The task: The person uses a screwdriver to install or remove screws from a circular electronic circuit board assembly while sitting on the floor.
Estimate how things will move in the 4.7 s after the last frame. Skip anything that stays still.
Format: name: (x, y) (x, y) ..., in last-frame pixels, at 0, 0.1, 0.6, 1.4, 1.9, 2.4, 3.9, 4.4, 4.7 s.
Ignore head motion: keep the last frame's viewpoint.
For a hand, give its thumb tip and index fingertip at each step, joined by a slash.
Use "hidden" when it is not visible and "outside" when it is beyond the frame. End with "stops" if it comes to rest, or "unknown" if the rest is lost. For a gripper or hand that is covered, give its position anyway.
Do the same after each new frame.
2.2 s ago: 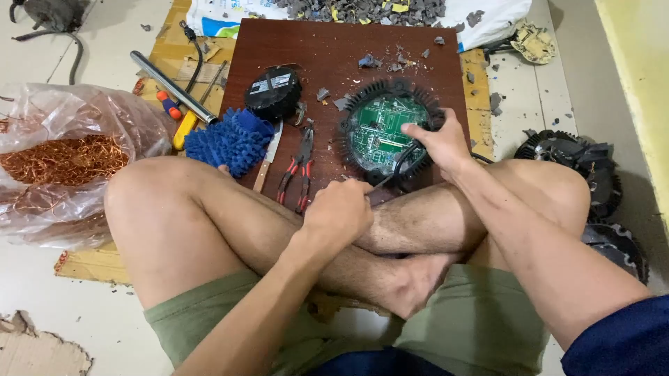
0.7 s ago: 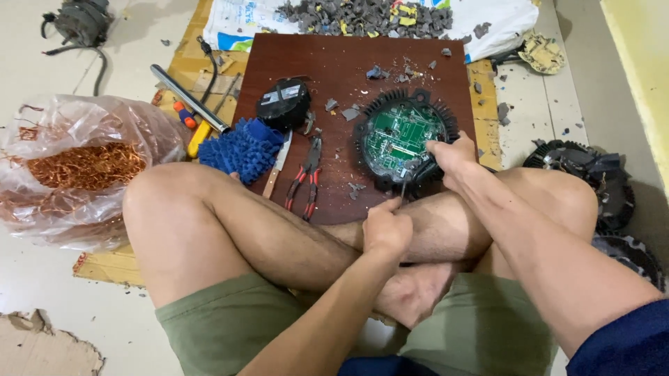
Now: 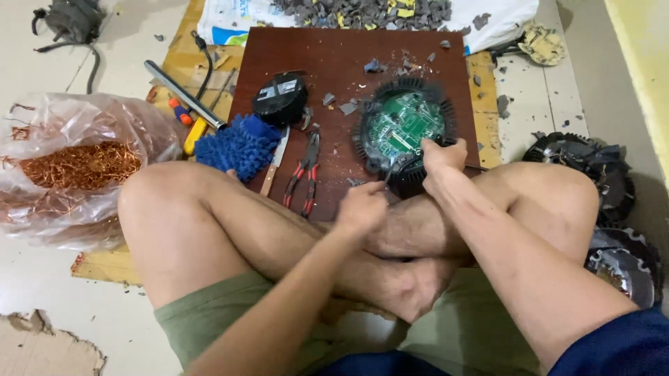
round black finned housing with green circuit board: (406, 131) (395, 135) (388, 141) (387, 142) (384, 153) (394, 151) (390, 155) (390, 158) (390, 151)
screwdriver with blue handle: (383, 184) (372, 186) (359, 191) (356, 191) (353, 187) (390, 202) (361, 186) (379, 193) (367, 199)
left hand: (376, 197)/(384, 186) (367, 205)/(377, 191) (349, 198)/(357, 186) (346, 197)/(354, 185) (349, 183)/(357, 182) (391, 222)/(394, 207) (354, 186)/(363, 178) (369, 204)/(379, 204) (361, 206)/(370, 196)
right hand: (425, 142)/(445, 142) (416, 143)/(434, 142) (407, 151)/(420, 143) (406, 152)/(419, 144) (399, 158)/(413, 145) (414, 158)/(426, 143) (410, 159)/(420, 146) (411, 164)/(419, 152) (409, 154)/(419, 143)

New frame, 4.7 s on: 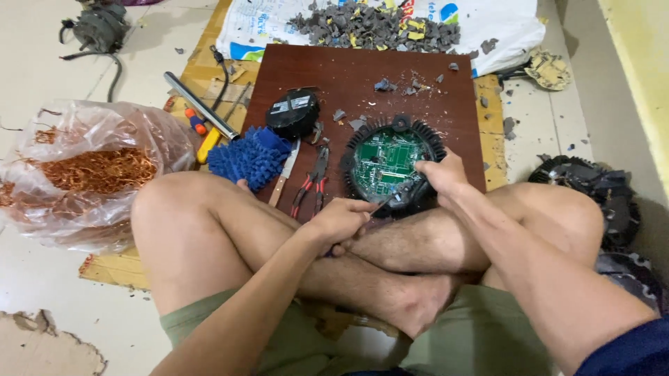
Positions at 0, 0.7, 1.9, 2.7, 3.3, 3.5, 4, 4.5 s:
round black finned housing with green circuit board: (394, 165) (393, 171) (396, 173) (392, 168) (394, 179) (393, 176) (393, 172) (395, 171)
screwdriver with blue handle: (371, 212) (368, 225) (377, 219) (388, 212) (381, 233) (384, 234) (376, 232) (375, 229)
left hand: (365, 218)/(374, 209) (369, 242)/(369, 218) (366, 238)/(379, 229) (384, 226)/(393, 215) (365, 257)/(385, 242) (374, 249)/(391, 237) (370, 248)/(380, 226) (365, 236)/(372, 229)
right hand: (412, 168)/(422, 157) (420, 170)/(445, 143) (418, 173)/(432, 140) (417, 166)/(431, 136) (419, 181)/(442, 151) (420, 178)/(439, 147) stops

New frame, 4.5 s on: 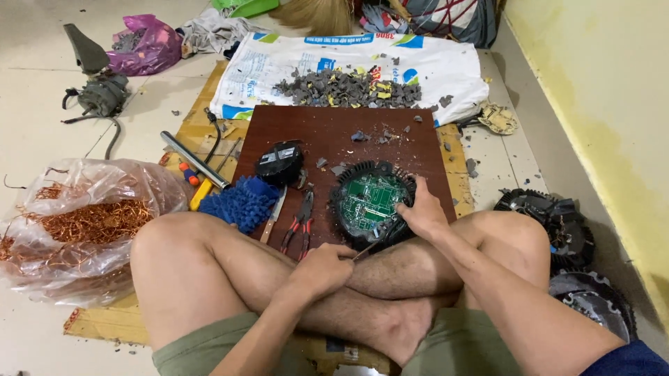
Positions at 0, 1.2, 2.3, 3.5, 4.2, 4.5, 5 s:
screwdriver with blue handle: (358, 256) (367, 242) (359, 236) (375, 243) (360, 243) (375, 244) (357, 242)
left hand: (348, 263)/(355, 257) (358, 258)/(365, 248) (349, 245)/(355, 243) (373, 270)/(372, 249) (354, 249)/(359, 243) (373, 257)/(376, 251) (349, 252)/(358, 244)
right hand: (396, 206)/(411, 180) (399, 204)/(415, 177) (400, 199)/(412, 172) stops

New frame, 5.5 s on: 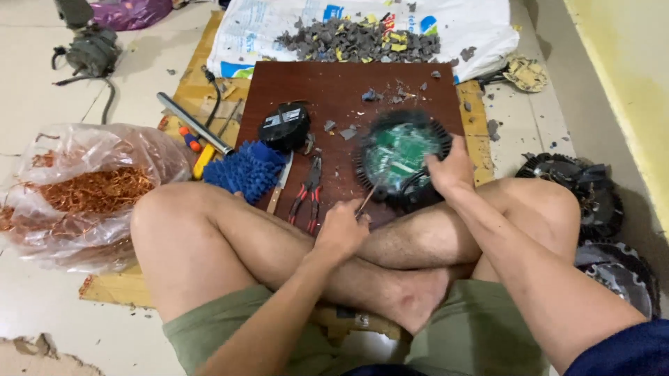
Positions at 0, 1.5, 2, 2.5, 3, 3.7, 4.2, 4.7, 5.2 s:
round black finned housing with green circuit board: (403, 159) (414, 150) (418, 160) (397, 164) (387, 168) (400, 162) (398, 154) (396, 158) (410, 144)
screwdriver with blue handle: (363, 206) (353, 156) (339, 179) (338, 205) (367, 217) (378, 215) (377, 210) (376, 217) (347, 165)
left hand: (365, 218)/(364, 204) (348, 176)/(343, 187) (366, 199)/(360, 207) (354, 216)/(354, 202) (359, 224)/(368, 217) (377, 223)/(384, 216) (372, 221)/(379, 215) (372, 230)/(379, 222) (333, 203)/(325, 180)
right hand: (429, 154)/(446, 137) (407, 150)/(413, 154) (442, 148)/(463, 152) (406, 161)/(429, 150) (404, 160)/(420, 138) (418, 143)/(427, 141) (420, 138)/(431, 141) (412, 166)/(426, 157) (427, 152)/(441, 153)

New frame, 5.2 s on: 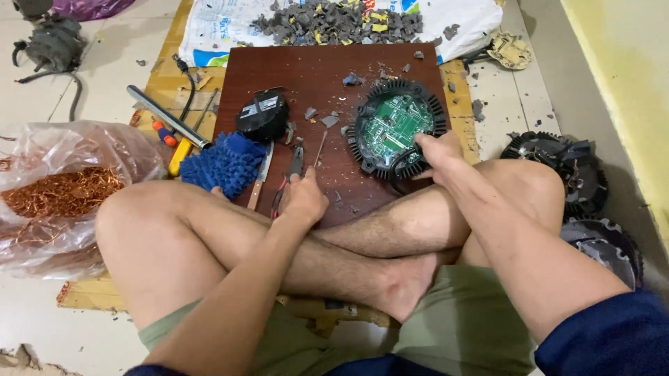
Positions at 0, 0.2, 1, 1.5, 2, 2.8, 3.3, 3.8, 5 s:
round black finned housing with green circuit board: (397, 129) (398, 128) (392, 128) (390, 130) (384, 134) (388, 132) (409, 118) (409, 118) (404, 127)
red and black pliers: (292, 173) (299, 173) (294, 173) (303, 160) (366, 182) (372, 190) (360, 187) (362, 185) (293, 169)
left hand: (320, 195)/(310, 171) (309, 193)/(289, 185) (298, 194)/(279, 187) (296, 179)/(287, 174) (350, 184)/(344, 190) (372, 191)/(384, 196) (356, 206)/(359, 217) (357, 201)/(360, 196) (299, 176)/(280, 176)
right hand: (415, 137)/(429, 138) (415, 138)/(429, 140) (413, 139)/(428, 138) (413, 141)/(428, 138) (411, 143)/(427, 133) (412, 129)/(435, 135) (393, 167)/(387, 146) (408, 141)/(401, 134) (415, 133)/(428, 138)

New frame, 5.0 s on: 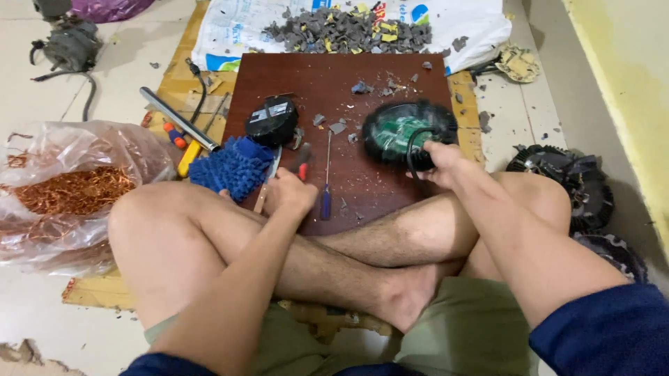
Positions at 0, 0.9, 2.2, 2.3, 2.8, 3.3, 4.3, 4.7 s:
round black finned housing with green circuit board: (409, 134) (389, 145) (383, 145) (384, 145) (381, 145) (377, 147) (376, 149) (377, 152)
screwdriver with blue handle: (327, 180) (308, 171) (358, 209) (359, 210) (348, 201) (339, 200) (351, 220) (342, 205)
red and black pliers: (300, 171) (282, 183) stops
left hand: (305, 179)/(286, 178) (314, 179)/(319, 181) (356, 236)/(364, 212) (357, 236)/(364, 213) (348, 204)/(357, 202) (339, 205)/(344, 202) (348, 214)/(355, 208) (352, 201)/(361, 202)
right hand: (420, 139)/(432, 145) (405, 145)/(427, 136) (409, 146)/(426, 121) (410, 147)/(427, 122) (410, 151)/(427, 127) (404, 154)/(418, 124) (400, 154)/(416, 128) (403, 155)/(419, 130)

